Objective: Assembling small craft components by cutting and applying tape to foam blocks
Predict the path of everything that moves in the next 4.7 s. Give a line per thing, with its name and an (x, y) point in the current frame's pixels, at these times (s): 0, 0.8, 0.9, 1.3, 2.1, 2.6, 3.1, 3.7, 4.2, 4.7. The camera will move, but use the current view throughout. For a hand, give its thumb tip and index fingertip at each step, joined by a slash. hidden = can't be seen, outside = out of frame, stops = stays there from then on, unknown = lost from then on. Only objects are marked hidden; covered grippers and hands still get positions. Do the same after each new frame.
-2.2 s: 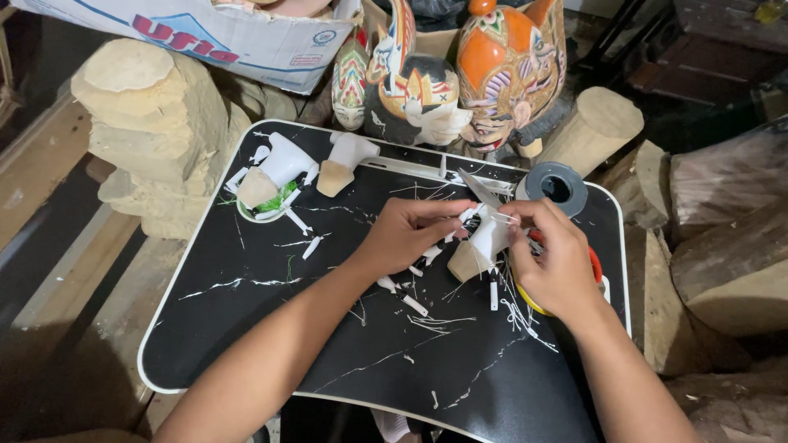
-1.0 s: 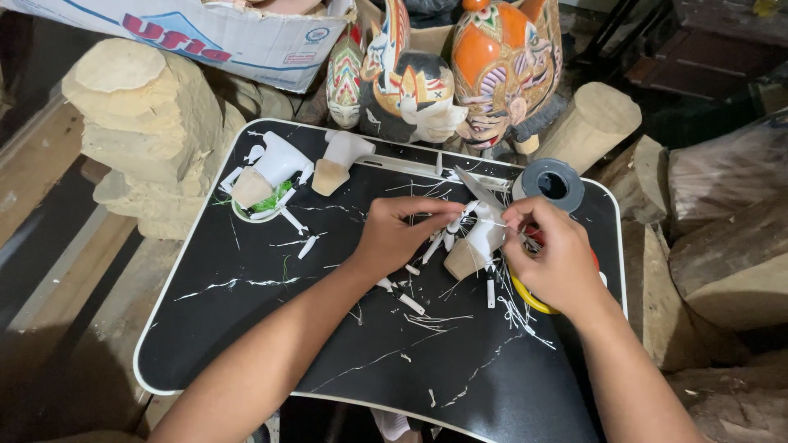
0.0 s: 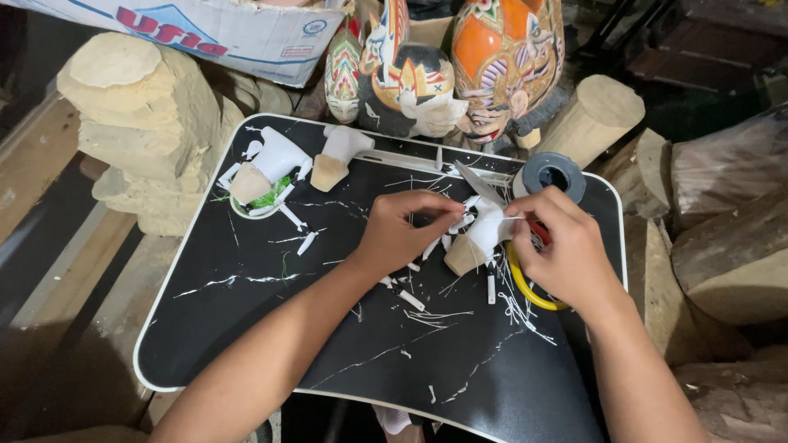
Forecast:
thin white string: (492, 217) (478, 215) (478, 217) (471, 220) (461, 207) (467, 213) (470, 221) (465, 212) (475, 216) (482, 219)
left hand: (461, 216)/(463, 205) (459, 216)/(469, 209) (460, 218)/(469, 213) (460, 219)/(470, 215) (439, 198)/(433, 190) (453, 210)/(437, 196) (467, 224)/(452, 206) (459, 216)/(444, 198) (460, 218)/(447, 197) (463, 220)/(446, 204)
right hand: (519, 227)/(505, 214) (488, 235)/(487, 214) (483, 235)/(481, 212) (473, 232)/(477, 216) (487, 225)/(486, 215) (484, 231)/(484, 217) (474, 225)/(477, 224) (475, 230)/(481, 205) (516, 237)/(518, 184) (518, 231)/(520, 198)

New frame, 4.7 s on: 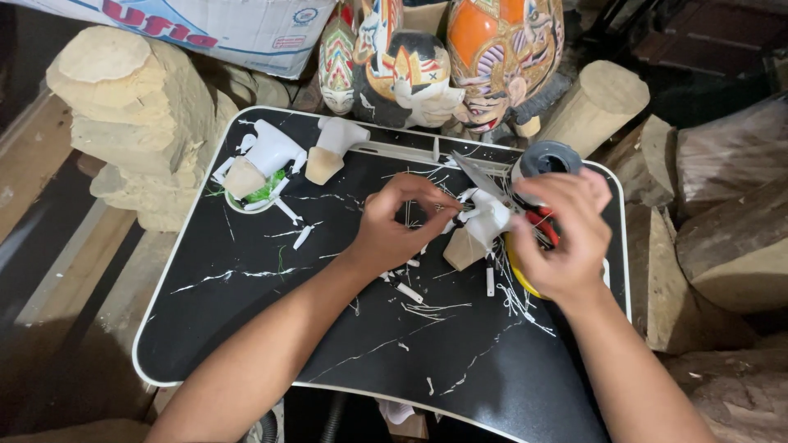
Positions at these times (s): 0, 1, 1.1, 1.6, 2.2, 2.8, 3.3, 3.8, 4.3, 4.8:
small white puppet forearm piece: (490, 281) (490, 281) (490, 281) (490, 268) (490, 256) (505, 252) (502, 247) (476, 254) (449, 204) (452, 201)
thin white string: (478, 209) (480, 208) (483, 208) (492, 203) (493, 204) (495, 205) (497, 205) (492, 208) (487, 207) (495, 204)
left hand: (458, 210)/(440, 194) (459, 215)/(447, 196) (456, 217)/(451, 211) (498, 290)/(500, 284) (494, 288)/(483, 288) (482, 272)/(503, 260) (483, 271)/(496, 261) (479, 254)/(498, 234) (456, 216)/(432, 174) (447, 203)/(452, 182)
right hand: (515, 221)/(516, 186) (501, 204)/(501, 201) (508, 198)/(511, 197) (503, 196)/(507, 193) (503, 197)/(507, 195) (506, 197)/(510, 195) (507, 198)/(511, 195) (496, 208)/(498, 206) (494, 204)/(495, 203) (501, 201)/(505, 201)

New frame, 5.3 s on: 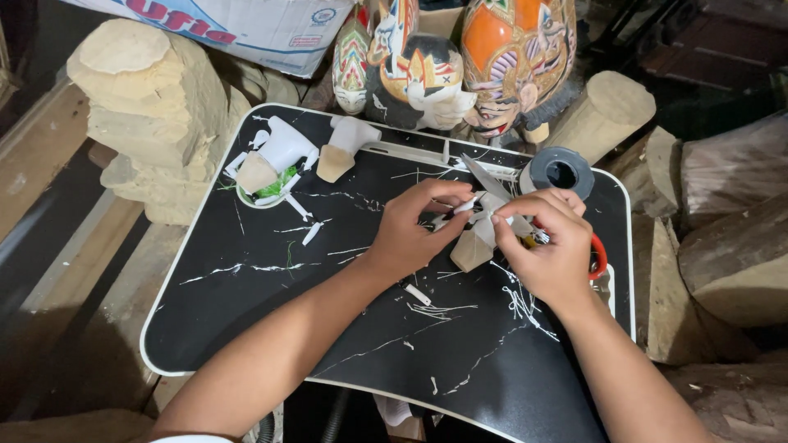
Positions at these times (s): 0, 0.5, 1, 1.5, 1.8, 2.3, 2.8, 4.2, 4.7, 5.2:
small white puppet forearm piece: (465, 206) (471, 213) (474, 216) (477, 219) (477, 221) (475, 216) (482, 219) (490, 216) stops
thin white string: (491, 215) (487, 219) (487, 218) (489, 219) (489, 221) (487, 216) (488, 214) (470, 207) stops
left hand: (470, 211)/(471, 188) (478, 218)/(477, 197) (480, 222)/(478, 203) (483, 224)/(479, 211) (482, 225)/(480, 214) (482, 221)/(478, 201) (484, 229)/(487, 201) (446, 186)/(446, 186) (426, 173)/(425, 173) (427, 174)/(426, 174)

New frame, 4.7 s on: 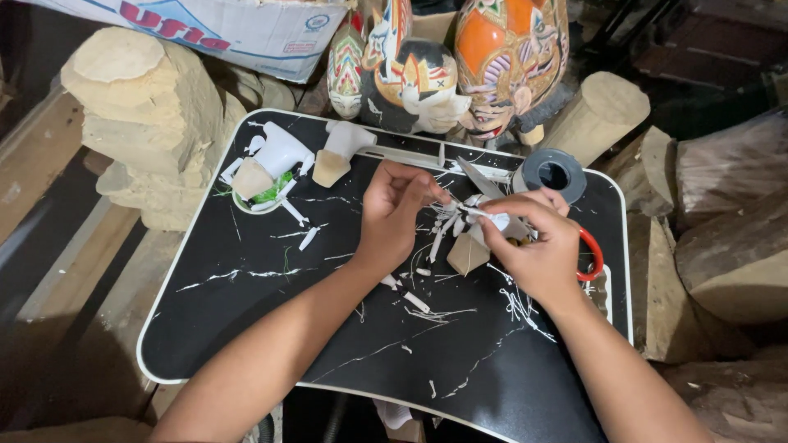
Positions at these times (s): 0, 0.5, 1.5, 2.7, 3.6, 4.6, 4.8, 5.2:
small white puppet forearm piece: (483, 214) (488, 213) (475, 211) (476, 205) (488, 220) (494, 225) (494, 224) (479, 224)
thin white string: (459, 203) (465, 206) (485, 210) (478, 210) (480, 219) (482, 226) stops
left hand: (423, 177)/(422, 176) (424, 178)/(423, 178) (463, 208)/(454, 201) (467, 223)/(470, 198) (476, 229)/(480, 218) (476, 235)/(478, 227) (477, 237)/(480, 228) (476, 240)/(481, 235)
right hand: (480, 217)/(486, 211) (491, 215)/(486, 207) (497, 209)/(507, 203) (487, 212)/(486, 210) (488, 220)/(484, 212) (488, 224)/(490, 225) (491, 219)/(493, 224) (495, 214)/(496, 217)

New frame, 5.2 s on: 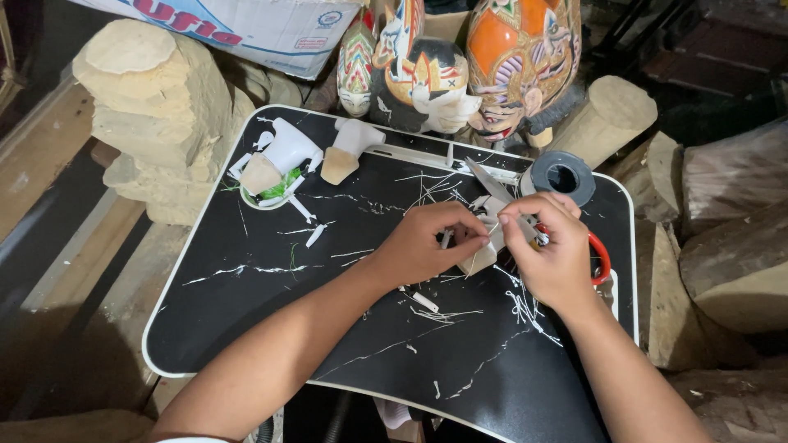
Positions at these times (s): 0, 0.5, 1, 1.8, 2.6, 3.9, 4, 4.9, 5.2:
thin white string: (495, 229) (514, 219) (470, 244) (477, 244) (487, 228) (478, 251) (477, 251) (481, 231) (483, 228)
left hand: (484, 241)/(489, 235) (481, 238)/(486, 231) (467, 222)/(472, 218) (478, 230)/(476, 218) (497, 230)/(503, 220) (490, 228)/(496, 213) (490, 229)/(494, 214) (488, 218)/(484, 206) (486, 218)/(483, 204)
right hand: (503, 215)/(504, 218) (552, 197)/(541, 199) (468, 264)/(468, 262) (484, 235)/(488, 209) (493, 223)/(493, 221) (484, 245)/(486, 248) (483, 245)/(486, 248) (495, 220)/(491, 218) (493, 214)/(495, 204)

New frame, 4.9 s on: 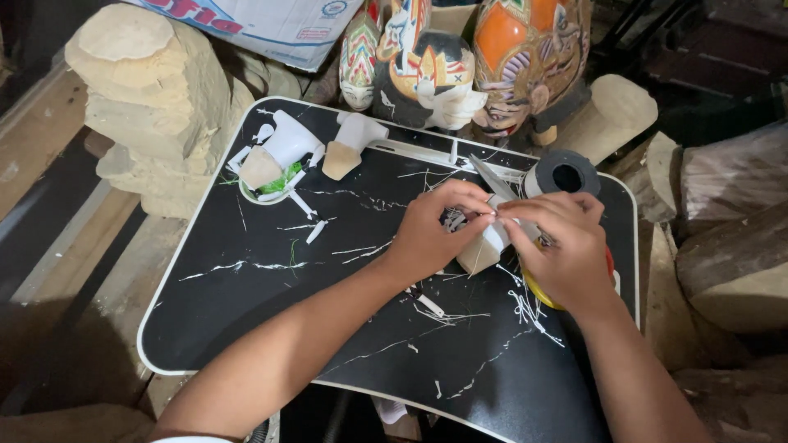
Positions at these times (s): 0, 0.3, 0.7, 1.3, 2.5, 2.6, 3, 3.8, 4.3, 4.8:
left hand: (495, 217)/(491, 205) (493, 217)/(491, 203) (489, 219)/(489, 197) (488, 217)/(483, 203) (486, 213)/(472, 195) (486, 214)/(473, 195) (487, 213)/(477, 196) (494, 219)/(490, 203) (494, 221)/(494, 201) (490, 214)/(491, 207)

